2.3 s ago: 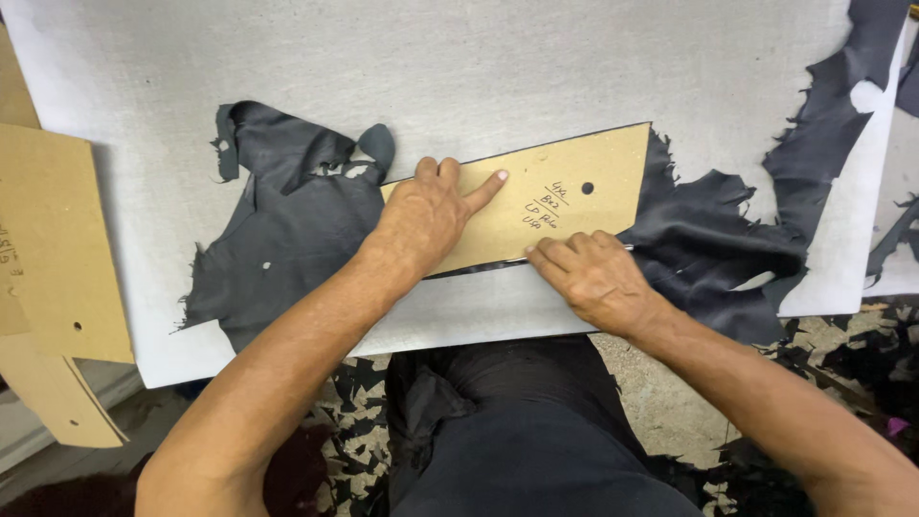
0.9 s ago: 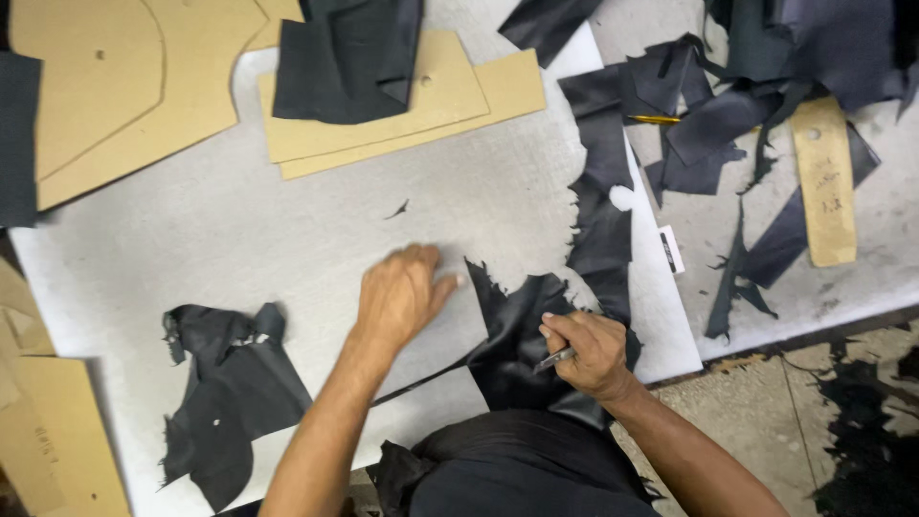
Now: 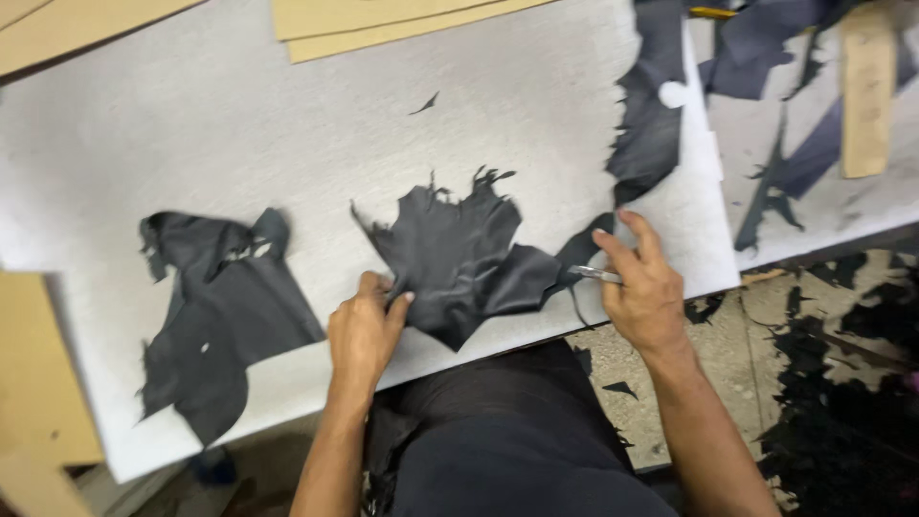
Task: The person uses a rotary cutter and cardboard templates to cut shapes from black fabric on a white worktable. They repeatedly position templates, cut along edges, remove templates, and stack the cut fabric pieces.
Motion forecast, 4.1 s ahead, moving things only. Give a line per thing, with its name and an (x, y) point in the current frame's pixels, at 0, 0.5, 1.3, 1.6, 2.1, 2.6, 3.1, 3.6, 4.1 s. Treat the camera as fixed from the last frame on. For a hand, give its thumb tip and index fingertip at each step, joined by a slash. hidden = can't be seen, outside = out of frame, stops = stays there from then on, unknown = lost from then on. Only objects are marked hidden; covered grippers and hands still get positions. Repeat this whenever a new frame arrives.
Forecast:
slim metal cutter: (597, 274) (635, 201) (635, 194) (631, 202) (623, 214) (620, 239) (639, 221) (864, 162) hidden
narrow rounded cardboard template: (866, 89) (866, 89) (866, 89) (866, 89) (866, 89) (866, 89) (866, 89) (869, 100) (890, 133)
jagged black fabric scrap: (452, 266) (487, 265) (455, 246) (485, 193) (494, 191) (489, 192) (502, 203) (511, 206) (493, 199)
long ragged black fabric strip: (649, 108) (654, 69) (671, 65) (742, 13) (721, 44) stops
left hand: (405, 291)/(386, 285) (452, 229)/(430, 191) (404, 223)/(394, 214) (404, 173)/(399, 162) (470, 225)/(465, 192) (557, 281)/(553, 205) (509, 177)/(483, 116) (477, 138)/(468, 102) (429, 120)/(426, 83)
right hand: (613, 261)/(603, 233) (659, 195)/(651, 160) (662, 190)/(657, 163) (782, 107)/(782, 57) (618, 202)/(626, 177) (624, 208)/(636, 214) (631, 190)/(650, 190) (839, 181)/(876, 163) (902, 204)/outside

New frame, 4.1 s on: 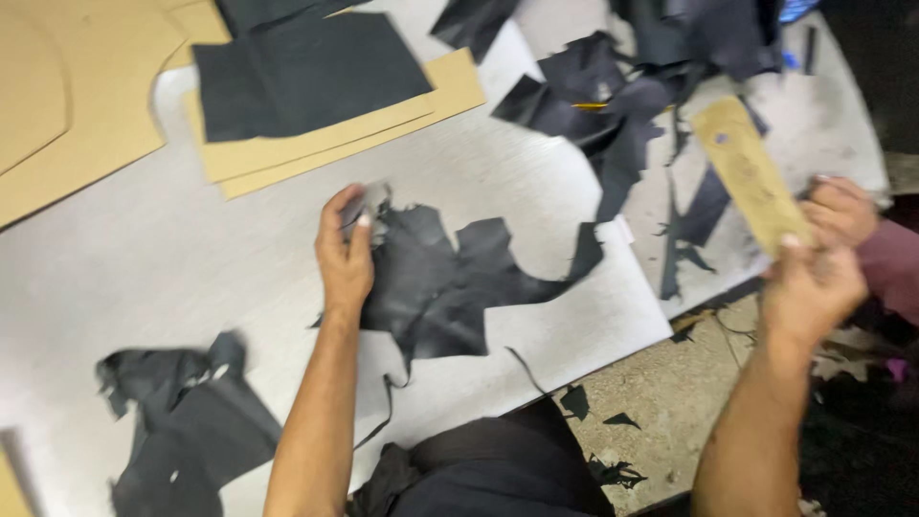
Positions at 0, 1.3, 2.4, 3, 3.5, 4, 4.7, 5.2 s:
slim metal cutter: hidden (521, 339) (539, 268) (542, 292) (420, 303) (413, 321) (496, 301) (528, 298)
narrow rounded cardboard template: (752, 178) (457, 277) (456, 277) (456, 277) (474, 278) (482, 281) (459, 278) (377, 182)
jagged black fabric scrap: (431, 284) (423, 308) stops
left hand: (363, 220)/(355, 190) (477, 354)/(461, 283) (480, 347)/(469, 289) (493, 321)/(515, 270) (470, 261)/(506, 269) (465, 257)/(516, 272) (434, 265)/(486, 270) (373, 230)/(382, 207)
right hand: (783, 232)/(798, 221) (518, 322)/(523, 297) (567, 274)/(546, 260) (539, 308)/(547, 291) (423, 319)/(430, 304) (408, 334)/(417, 327) (491, 310)/(473, 290) (522, 305)/(537, 282)

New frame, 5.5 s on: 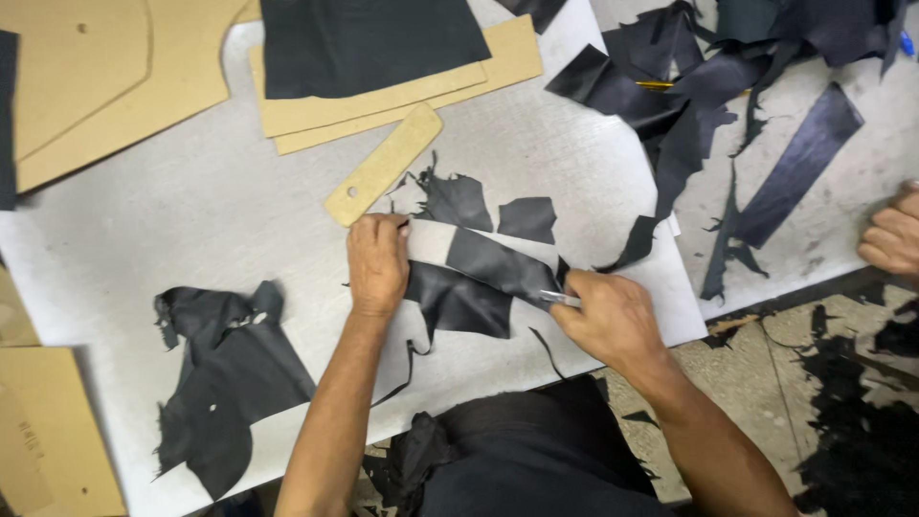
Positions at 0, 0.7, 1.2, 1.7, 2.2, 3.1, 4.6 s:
slim metal cutter: (560, 299) (634, 285) (638, 294) (486, 287) (556, 263) (599, 254) (616, 229)
narrow rounded cardboard template: (383, 164) (383, 164) (383, 164) (383, 164) (383, 164) (383, 164) (526, 262)
jagged black fabric scrap: (457, 299) (450, 299) (436, 315) (432, 320) (468, 297) (505, 276) (531, 294)
rectangular black fabric strip: (503, 267) hidden hidden hidden (822, 163) stops
left hand: (408, 229)/(404, 218) (371, 254)/(350, 245) (374, 333)/(357, 340) (393, 297)/(380, 302) (443, 335)/(431, 305) (442, 277)/(410, 223) (574, 348)/(525, 278)
right hand: (564, 303)/(579, 299) (629, 282)/(636, 252) (615, 268)/(626, 254) (493, 293)/(501, 283) (536, 269)/(559, 279) (581, 245)/(596, 236) (644, 236)/(631, 210)

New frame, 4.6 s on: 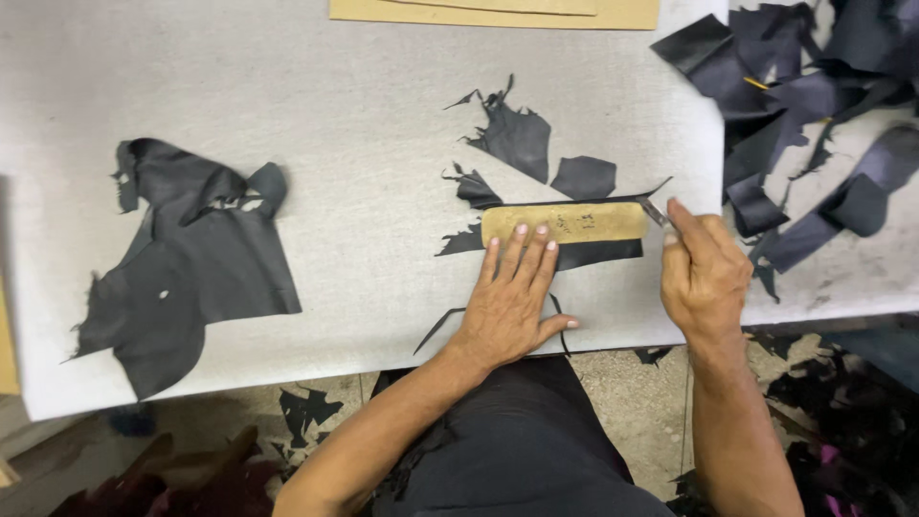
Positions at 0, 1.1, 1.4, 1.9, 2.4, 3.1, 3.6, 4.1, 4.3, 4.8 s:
slim metal cutter: (656, 217) (691, 230) (512, 265) (516, 284) (534, 254) (600, 240) (566, 235) (844, 241) (724, 219) (563, 355)
narrow rounded cardboard template: (563, 224) (575, 229) (579, 229) (582, 229) (581, 230) (529, 79) (492, 72) stops
jagged black fabric scrap: (567, 250) (567, 250) (567, 250) (567, 250) (567, 250) (567, 250) (567, 250) (553, 257) (534, 280) (438, 273)
long ragged black fabric strip: (747, 101) (747, 101) (747, 101) (747, 101) (747, 101) (747, 101) (747, 101) (747, 101) (751, 115) (720, 203)
rectangular black fabric strip: hidden hidden hidden hidden hidden (535, 232) (532, 233) outside stops
left hand: (578, 323)/(548, 242) (549, 256)/(546, 241) (562, 215)/(585, 224) (550, 222)/(591, 228) (539, 235)/(591, 220) (479, 138)/(501, 107) (501, 149)/(481, 117) (549, 254)/(538, 228) (509, 297)/(510, 292) (441, 255)/(423, 232)
right hand: (682, 231)/(679, 201) (709, 245)/(706, 234) (511, 281)/(518, 260) (530, 302)/(528, 285) (551, 272)/(534, 254) (599, 245)/(618, 245) (593, 238)/(601, 234) (834, 224)/(851, 221) (724, 229)/(749, 201) (561, 363)/(560, 361)

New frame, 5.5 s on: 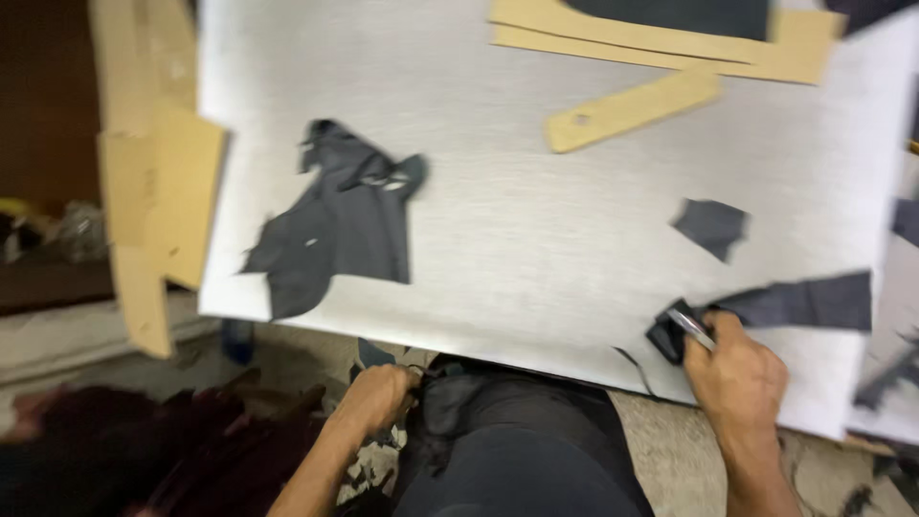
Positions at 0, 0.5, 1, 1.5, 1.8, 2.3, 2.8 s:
slim metal cutter: (692, 329) (419, 288) (602, 114) (727, 322) (628, 262) (739, 259) (619, 280)
black fabric scrap with small hole: (337, 227) (339, 236) (449, 208) (536, 247) (517, 242) (570, 292) (516, 238)
left hand: (406, 401)/(405, 394) (280, 315)/(272, 310) (375, 273)/(357, 232) (491, 249)/(490, 208) (484, 213)/(474, 201) (484, 250)/(476, 240) (487, 264)/(470, 225)
right hand: (685, 332)/(700, 321) (420, 289)/(410, 275) (586, 135)/(598, 136) (696, 317)/(710, 305) (651, 287)/(649, 266) (748, 261)/(746, 235) (625, 265)/(628, 262)

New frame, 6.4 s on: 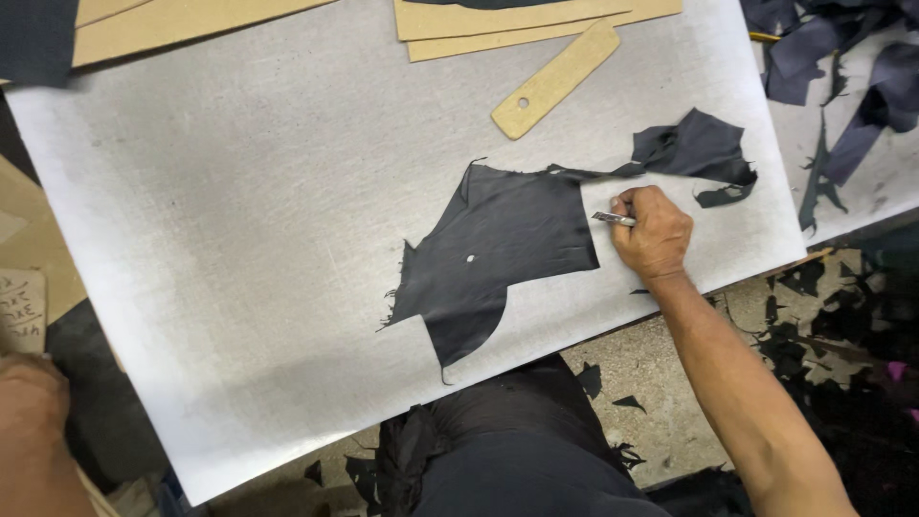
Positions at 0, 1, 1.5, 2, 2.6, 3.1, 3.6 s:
slim metal cutter: (615, 218) (605, 219) (577, 230) (603, 217) (620, 214) (613, 203) (641, 178)
small rectangular cardboard template: (20, 313) (338, 283) (417, 309) (361, 230) (503, 229) stops
black fabric scrap with small hole: (495, 244) (495, 244) (495, 244) (495, 244) (495, 244) (495, 244) (459, 253)
left hand: (48, 335)/(24, 360) (335, 340)/(338, 324) (417, 337)/(395, 319) (311, 240)/(300, 209) (509, 240)/(508, 203) (550, 287)/(527, 228) (550, 287)/(527, 225)
right hand: (615, 197)/(626, 204) (603, 202)/(615, 210) (596, 227)/(590, 218) (614, 221)/(613, 207) (612, 197)/(621, 202) (606, 197)/(624, 167) (632, 178)/(643, 132)

